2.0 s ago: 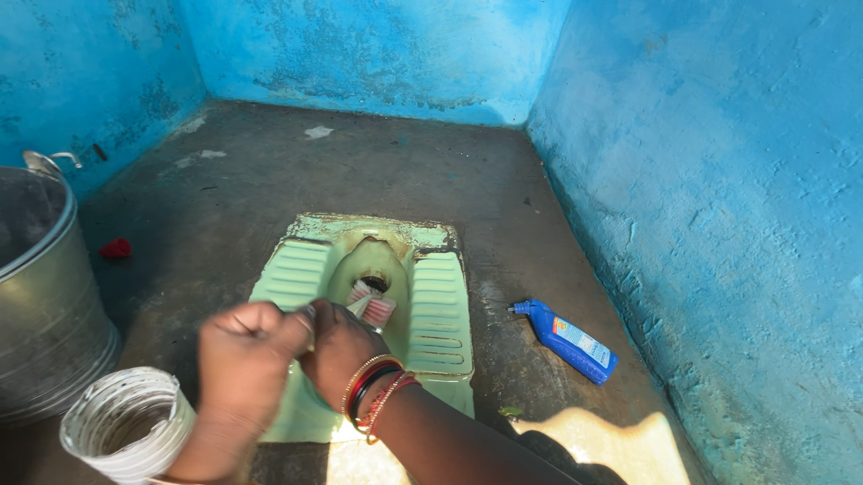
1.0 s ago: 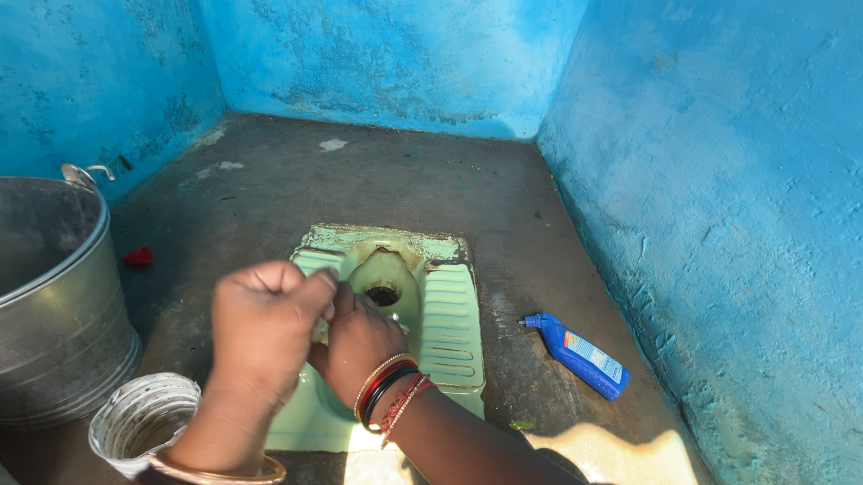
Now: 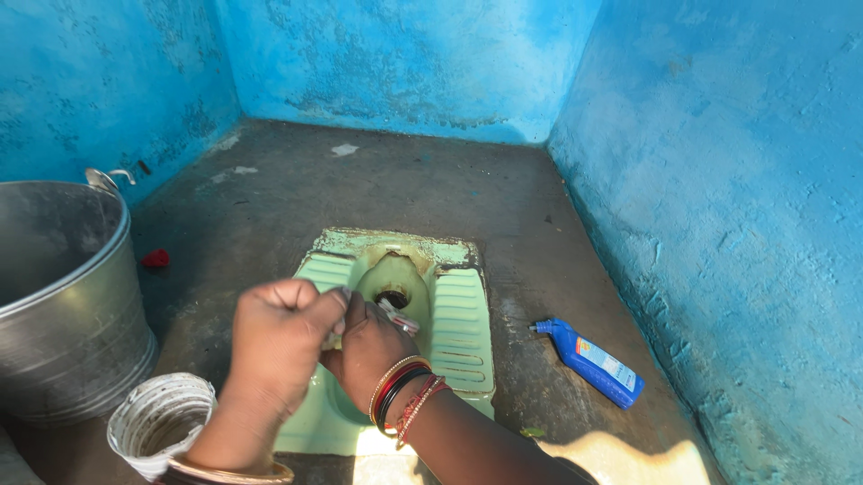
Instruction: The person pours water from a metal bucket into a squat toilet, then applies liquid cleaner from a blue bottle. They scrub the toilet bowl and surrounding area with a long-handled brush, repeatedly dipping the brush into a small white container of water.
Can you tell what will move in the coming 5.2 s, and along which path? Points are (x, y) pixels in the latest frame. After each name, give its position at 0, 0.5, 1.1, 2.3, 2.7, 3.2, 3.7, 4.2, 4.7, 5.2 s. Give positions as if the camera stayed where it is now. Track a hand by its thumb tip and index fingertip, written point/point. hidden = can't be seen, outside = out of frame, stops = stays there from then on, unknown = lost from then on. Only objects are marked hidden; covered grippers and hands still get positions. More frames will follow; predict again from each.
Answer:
left hand: (339, 296)/(320, 330) (356, 310)/(335, 347) (347, 312)/(327, 349) (381, 311)/(364, 344) (374, 322)/(353, 364) (384, 304)/(366, 346) (379, 287)/(361, 335) (312, 284)/(303, 318) (288, 279)/(279, 308) (306, 297)/(296, 326)
right hand: (324, 355)/(352, 308) (338, 352)/(351, 321) (332, 354)/(349, 317) (348, 327)/(362, 312) (346, 348)/(356, 337) (357, 353)/(370, 310) (340, 346)/(376, 293) (305, 357)/(332, 310) (297, 354)/(321, 309) (308, 363)/(333, 323)

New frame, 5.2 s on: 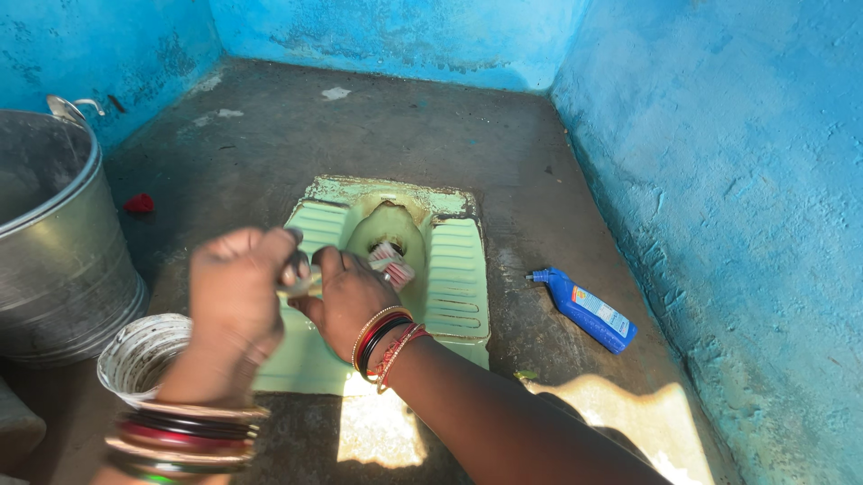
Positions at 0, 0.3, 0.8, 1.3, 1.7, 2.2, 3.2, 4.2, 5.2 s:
white toilet brush with pink bristles: (369, 269) (369, 270) (373, 265) (359, 267) (372, 262) (380, 265) (346, 251) (421, 273) (428, 278)
left hand: (293, 235)/(282, 264) (298, 238)/(289, 266) (299, 231)/(292, 264) (331, 227)/(316, 261) (341, 245)/(330, 277) (370, 270)/(345, 305) (378, 263)/(376, 258) (405, 286)/(405, 274) (403, 307)/(402, 293)
right hand: (297, 305)/(323, 266) (295, 305)/(319, 267) (297, 301)/(327, 264) (314, 295)/(343, 265) (320, 298)/(349, 272) (349, 305)/(353, 292) (353, 265)/(354, 226) (405, 287)/(410, 277) (405, 316)/(407, 302)

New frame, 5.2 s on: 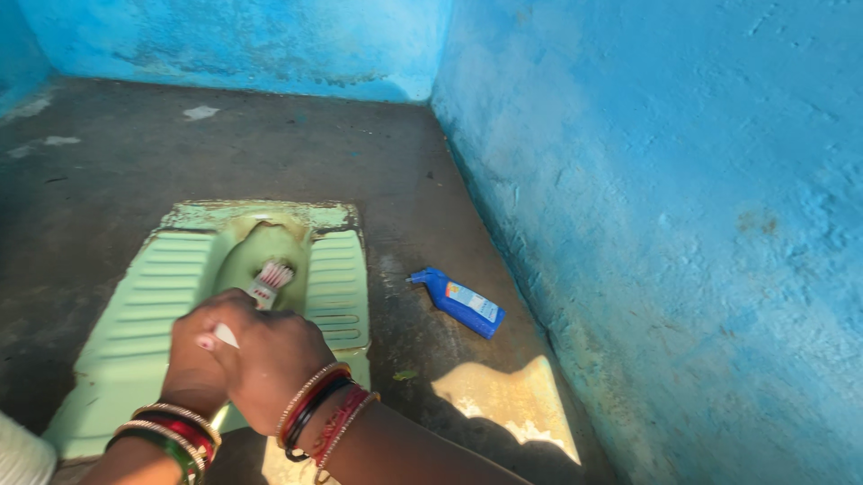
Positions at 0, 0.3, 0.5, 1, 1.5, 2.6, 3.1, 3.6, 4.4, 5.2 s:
left hand: (252, 328)/(250, 314) (251, 334)/(248, 317) (264, 337)/(261, 323) (272, 352)/(265, 323) (267, 344)/(263, 316) (267, 328)/(264, 309) (263, 323)/(251, 308) (257, 329)/(247, 306) (262, 345)/(256, 308) (257, 349)/(245, 320)
right hand: (202, 338)/(211, 323) (202, 333)/(209, 329) (219, 342)/(232, 329) (219, 375)/(236, 338) (210, 369)/(230, 338) (213, 334)/(228, 298) (197, 325)/(212, 317) (178, 323)/(211, 305) (201, 372)/(236, 335) (187, 359)/(226, 338)

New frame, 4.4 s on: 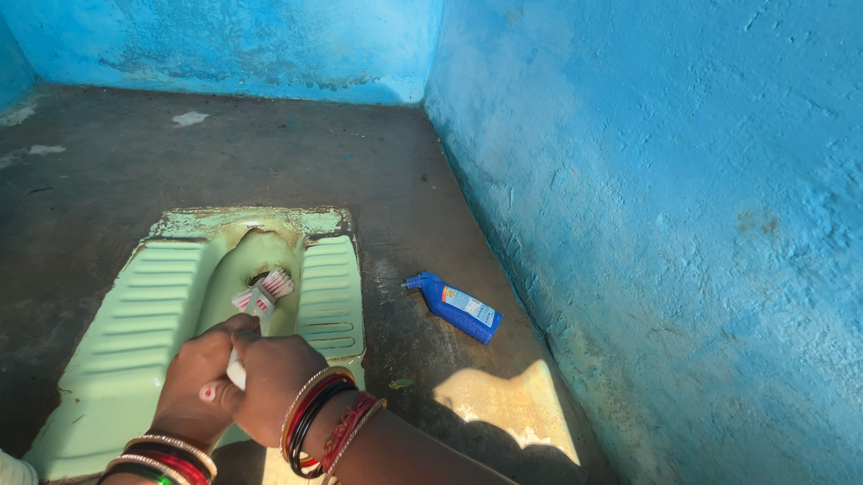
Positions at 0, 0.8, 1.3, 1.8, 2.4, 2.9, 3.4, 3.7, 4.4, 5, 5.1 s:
white toilet brush with pink bristles: (255, 313) (258, 316) (259, 318) (255, 316) (257, 314) (260, 314) (265, 316) (264, 320) (253, 323) (243, 324) (241, 324)
left hand: (263, 358)/(257, 320) (259, 362)/(246, 333) (259, 364)/(253, 331) (269, 364)/(269, 335) (271, 360)/(270, 329) (269, 374)/(274, 330) (255, 330)/(273, 351) (245, 326)/(272, 362) (186, 373)/(165, 351) (186, 341)/(186, 342) (178, 341)/(180, 342)
right hand: (200, 388)/(237, 349) (187, 375)/(226, 352) (201, 379)/(242, 353) (221, 382)/(240, 333) (227, 368)/(248, 334) (234, 387)/(256, 337) (249, 389)/(281, 341) (265, 370)/(254, 369) (234, 348)/(246, 370) (247, 346)/(243, 357) (237, 381)/(244, 390)

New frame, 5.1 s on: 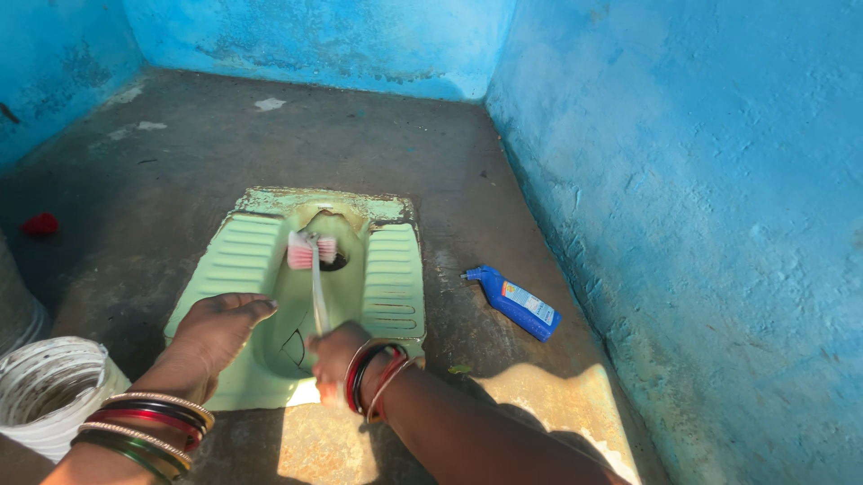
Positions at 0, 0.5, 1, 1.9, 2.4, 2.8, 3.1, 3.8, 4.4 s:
white toilet brush with pink bristles: (318, 296) (322, 295) (338, 313) (347, 324) (341, 322) (334, 313) (350, 320) (344, 315) (345, 315)
left hand: (271, 305)/(269, 307) (277, 306)/(260, 300) (262, 351)/(245, 336) (231, 303)/(236, 305) (223, 307)/(230, 309) (233, 324)/(235, 328) (223, 329)/(225, 334) (193, 354)/(195, 363) (185, 372)/(183, 385)
right hand: (313, 349)/(317, 359) (321, 322)/(312, 327) (333, 354)/(337, 367) (354, 405)/(375, 405) (360, 409)/(377, 400) (348, 353)/(354, 370) (367, 393)/(386, 388) (353, 371)/(367, 378) (349, 356)/(352, 375)

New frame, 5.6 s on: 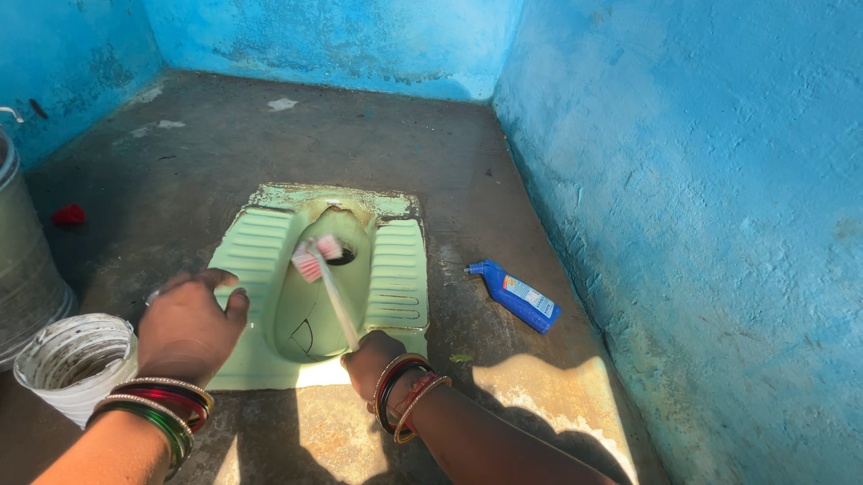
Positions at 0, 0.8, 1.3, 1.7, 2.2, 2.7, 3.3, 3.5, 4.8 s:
white toilet brush with pink bristles: (337, 300) (351, 304) (352, 304) (338, 305) (336, 302) (343, 307) (338, 302) (341, 304) (353, 323)
small white ribbed container: (80, 369) (123, 373) (176, 366) (179, 364) (178, 362) (180, 364) (180, 363) (178, 363) (186, 360)
left hand: (240, 297)/(227, 283) (158, 346)/(102, 314) (225, 352)/(191, 300) (226, 333)/(199, 297) (223, 333)/(198, 296) (224, 343)/(201, 297) (217, 354)/(201, 297) stops
right hand: (344, 361)/(357, 367) (362, 358)/(375, 363) (376, 386)/(388, 379) (348, 385)/(362, 377) (341, 361)/(344, 372) (344, 338)/(346, 351) (343, 344)/(349, 365) (353, 366)/(374, 374) (350, 359)/(360, 382)

